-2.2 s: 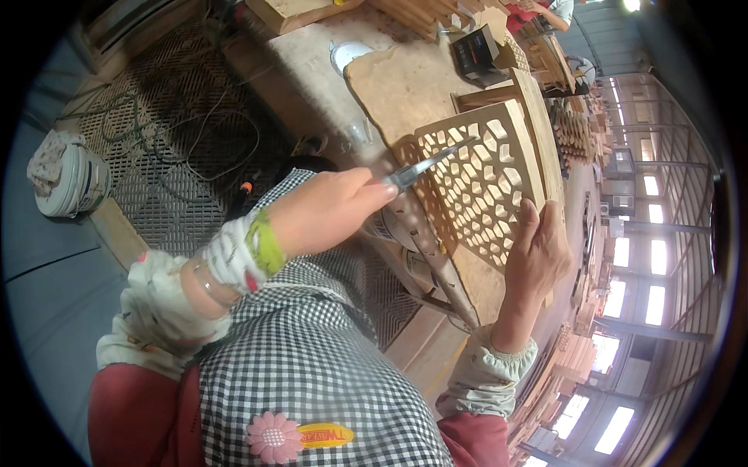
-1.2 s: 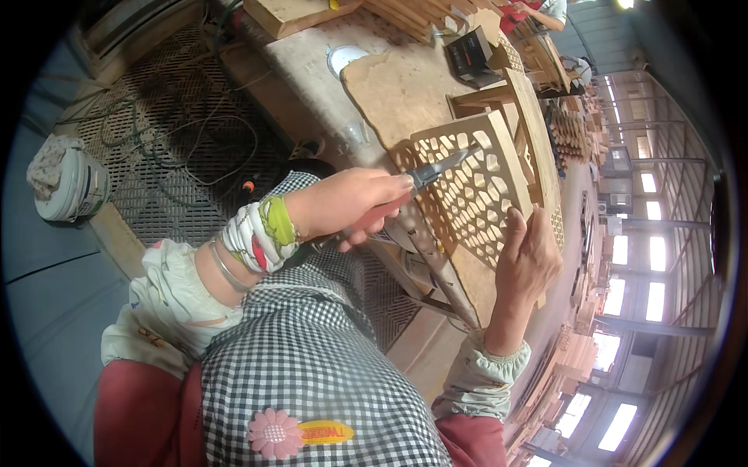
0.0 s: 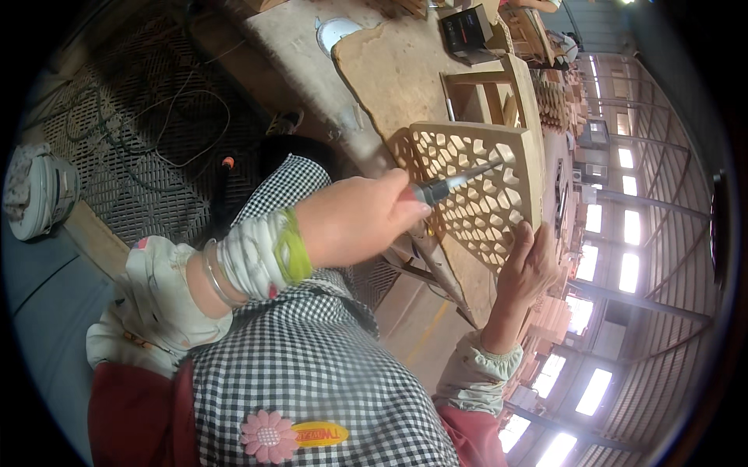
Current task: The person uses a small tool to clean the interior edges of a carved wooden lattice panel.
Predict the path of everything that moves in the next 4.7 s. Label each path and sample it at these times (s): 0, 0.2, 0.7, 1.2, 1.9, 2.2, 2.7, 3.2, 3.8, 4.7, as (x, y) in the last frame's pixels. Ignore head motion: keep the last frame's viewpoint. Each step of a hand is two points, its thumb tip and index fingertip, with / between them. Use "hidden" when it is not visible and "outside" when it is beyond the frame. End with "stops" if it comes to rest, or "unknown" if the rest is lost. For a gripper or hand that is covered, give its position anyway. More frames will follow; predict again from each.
carved wooden lattice panel: (476, 193) (472, 188) (484, 193) (500, 215) (429, 179) (432, 176) (430, 174) (502, 196) (499, 202) (486, 207)
red-handled pneumatic filing tool: (430, 194) (438, 179) (449, 167) (432, 161) (361, 153) (363, 152) (362, 155) (310, 202) (378, 211) (445, 186)
left hand: (423, 209)/(398, 202) (423, 209)/(399, 178) (429, 190)/(409, 160) (417, 185)/(398, 163) (357, 172)/(338, 164) (363, 170)/(343, 164) (359, 175)/(338, 169) (304, 220)/(280, 206) (365, 232)/(353, 197) (427, 212)/(406, 191)
right hand: (525, 219)/(525, 238) (524, 211)/(525, 235) (528, 203)/(527, 225) (542, 159)/(546, 174) (402, 105)/(404, 112) (400, 107)/(404, 113) (405, 100)/(411, 104) (527, 139)/(533, 148) (538, 237)/(535, 254) (514, 247)/(520, 267)

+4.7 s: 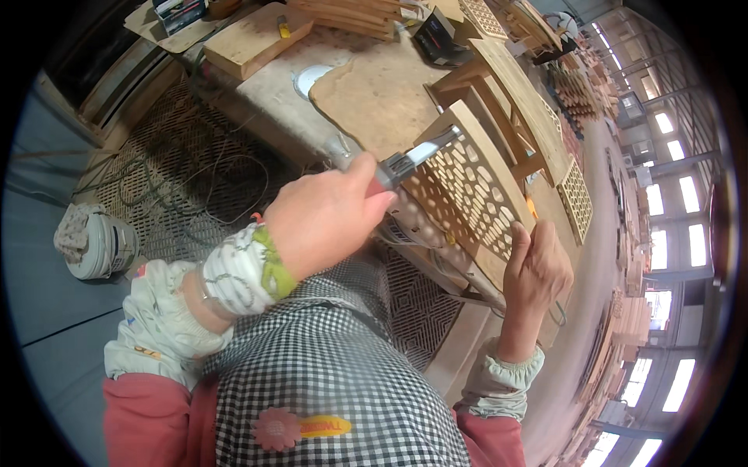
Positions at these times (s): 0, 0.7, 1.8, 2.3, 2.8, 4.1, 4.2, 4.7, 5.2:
carved wooden lattice panel: (471, 187) (475, 182) (469, 165) (466, 169) (466, 163) (455, 151) (455, 149) (458, 151) (486, 147)
red-handled pneumatic filing tool: (394, 169) (422, 177) (419, 191) (423, 187) (424, 173) (418, 190) (419, 190) (408, 202) (326, 234)
left hand: (381, 198)/(357, 183) (410, 193)/(388, 196) (407, 219)/(381, 202) (415, 216)/(386, 198) (416, 205)/(388, 190) (405, 210)/(381, 211) (407, 209)/(382, 213) (392, 215)/(376, 223) (313, 249)/(306, 227)
right hand: (516, 222)/(533, 246) (521, 212)/(536, 238) (518, 199)/(533, 226) (512, 201)/(530, 226) (518, 190)/(530, 218) (503, 184)/(522, 210) (501, 185)/(520, 210) (511, 175)/(529, 200) (551, 201)/(558, 195)

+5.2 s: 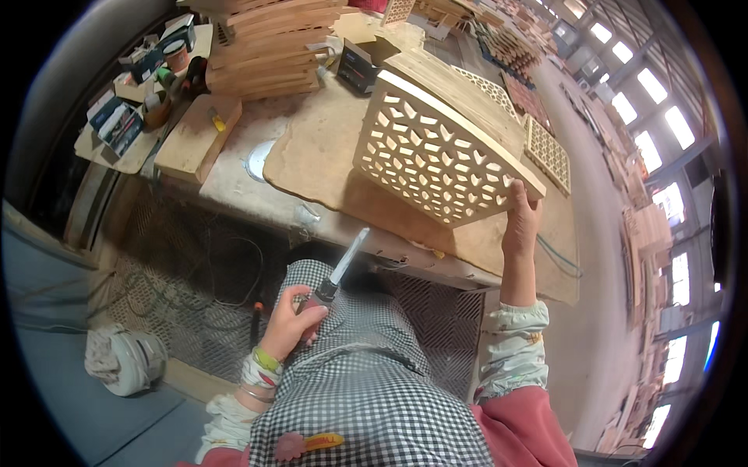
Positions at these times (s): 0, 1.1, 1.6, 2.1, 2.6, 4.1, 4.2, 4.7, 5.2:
carved wooden lattice panel: (435, 154) (457, 201) (429, 200) (422, 197) stops
red-handled pneumatic filing tool: (326, 291) (347, 259) (343, 241) (360, 223) (363, 218) (350, 226) (355, 217) (362, 205) (360, 211)
left hand: (319, 308)/(306, 290) (343, 278)/(330, 259) (338, 258)/(332, 253) (363, 243)/(343, 239) (365, 238)/(346, 233) (351, 248)/(331, 241) (354, 241)/(335, 234) (359, 225)/(343, 219) (365, 230)/(346, 228)
right hand: (514, 177)/(520, 166) (446, 147)/(460, 139) (388, 149)/(408, 142) (388, 150)/(403, 147) (391, 147)/(403, 143) (393, 139)/(409, 142) (393, 140)/(407, 141) (395, 139)/(408, 141) (387, 141)/(403, 139)

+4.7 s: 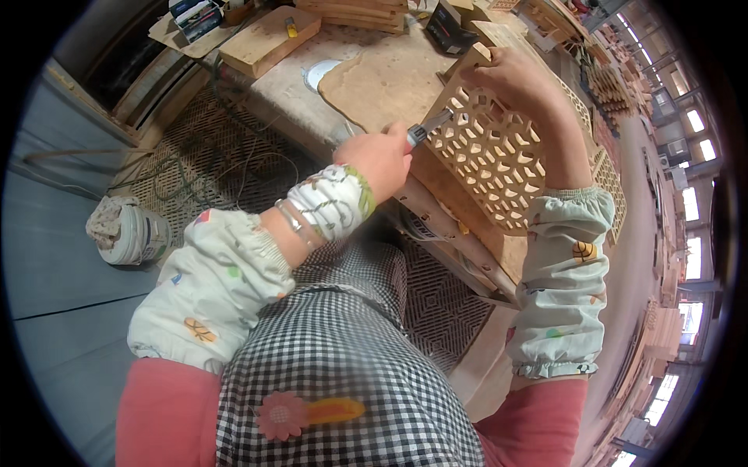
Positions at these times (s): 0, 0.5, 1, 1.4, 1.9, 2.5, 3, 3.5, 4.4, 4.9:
carved wooden lattice panel: (491, 146) (488, 145) (487, 150) (481, 151) (478, 150) (482, 150) (485, 153) (477, 148) (462, 143) (473, 142)
red-handled pneumatic filing tool: (415, 135) (410, 140) (423, 154) (421, 166) (422, 162) (410, 153) (411, 158) (381, 176) (395, 169) (397, 150)
left hand: (404, 155)/(390, 143) (408, 161)/(389, 153) (419, 161)/(413, 183) (417, 171)/(413, 194) (418, 167)/(413, 190) (402, 163)/(397, 174) (408, 164)/(394, 188) (380, 180)/(368, 203) (391, 175)/(384, 201) (392, 168)/(373, 168)
right hand: (472, 74)/(485, 85) (463, 71)/(481, 81) (469, 90)/(482, 93) (472, 95)/(482, 99) (473, 95)/(481, 97) (475, 89)/(484, 90) (476, 93)/(486, 95) (469, 83)/(479, 87) (453, 81)/(464, 80) (448, 72)/(469, 73)

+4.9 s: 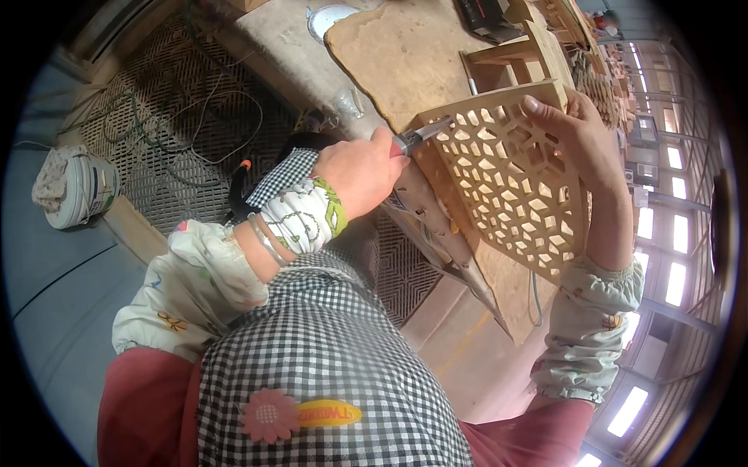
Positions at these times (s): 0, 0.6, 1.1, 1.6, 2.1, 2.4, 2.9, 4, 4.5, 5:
red-handled pneumatic filing tool: (408, 141) (420, 143) (410, 154) (405, 140) (416, 139) (387, 159) (401, 161) (370, 172) (375, 160) (388, 143)
left hand: (399, 161)/(374, 153) (417, 154)/(396, 157) (400, 156)/(381, 186) (399, 153)/(379, 151) (411, 141)/(386, 164) (380, 163)/(362, 186) (396, 178)/(381, 174) (364, 182)/(346, 187) (372, 172)/(352, 172) (384, 155)/(359, 155)
right hand: (517, 98)/(526, 98) (538, 89)/(530, 94) (551, 90)/(540, 98) (554, 90)/(545, 96) (555, 94)/(549, 100) (554, 99)/(545, 105) (551, 117)/(538, 119) (524, 78)/(521, 98) (551, 74)/(535, 100) (538, 101)/(519, 103)

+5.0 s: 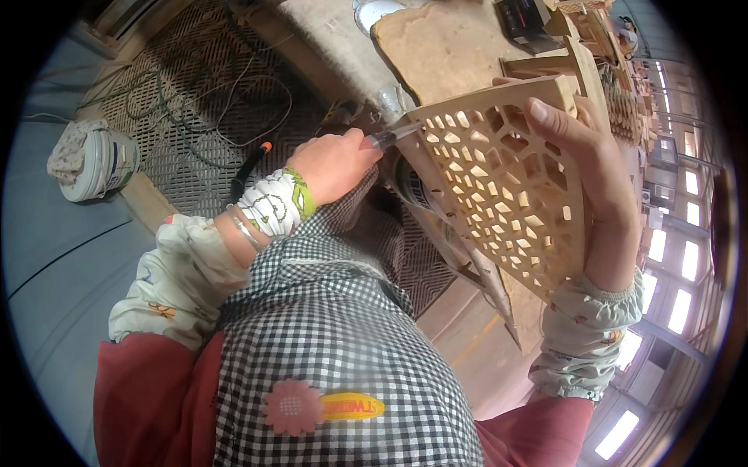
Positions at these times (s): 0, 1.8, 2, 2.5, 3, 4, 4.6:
carved wooden lattice panel: (503, 184) (507, 187) (506, 187) (506, 187) (504, 186) (525, 197) (525, 197)
red-handled pneumatic filing tool: (381, 140) (395, 163) (400, 158) (400, 164) (403, 158) (508, 100) (446, 131)
left hand: (375, 153)/(352, 151) (389, 174)/(370, 173) (390, 172)/(371, 171) (386, 179)/(367, 179) (388, 176)/(370, 174) (460, 136)/(441, 5) (379, 157)/(401, 165)
right hand: (524, 97)/(513, 102) (538, 99)/(533, 95) (533, 96)/(532, 96) (525, 92)/(522, 109) (522, 77)/(513, 100) (533, 71)/(512, 30) (513, 195)/outside

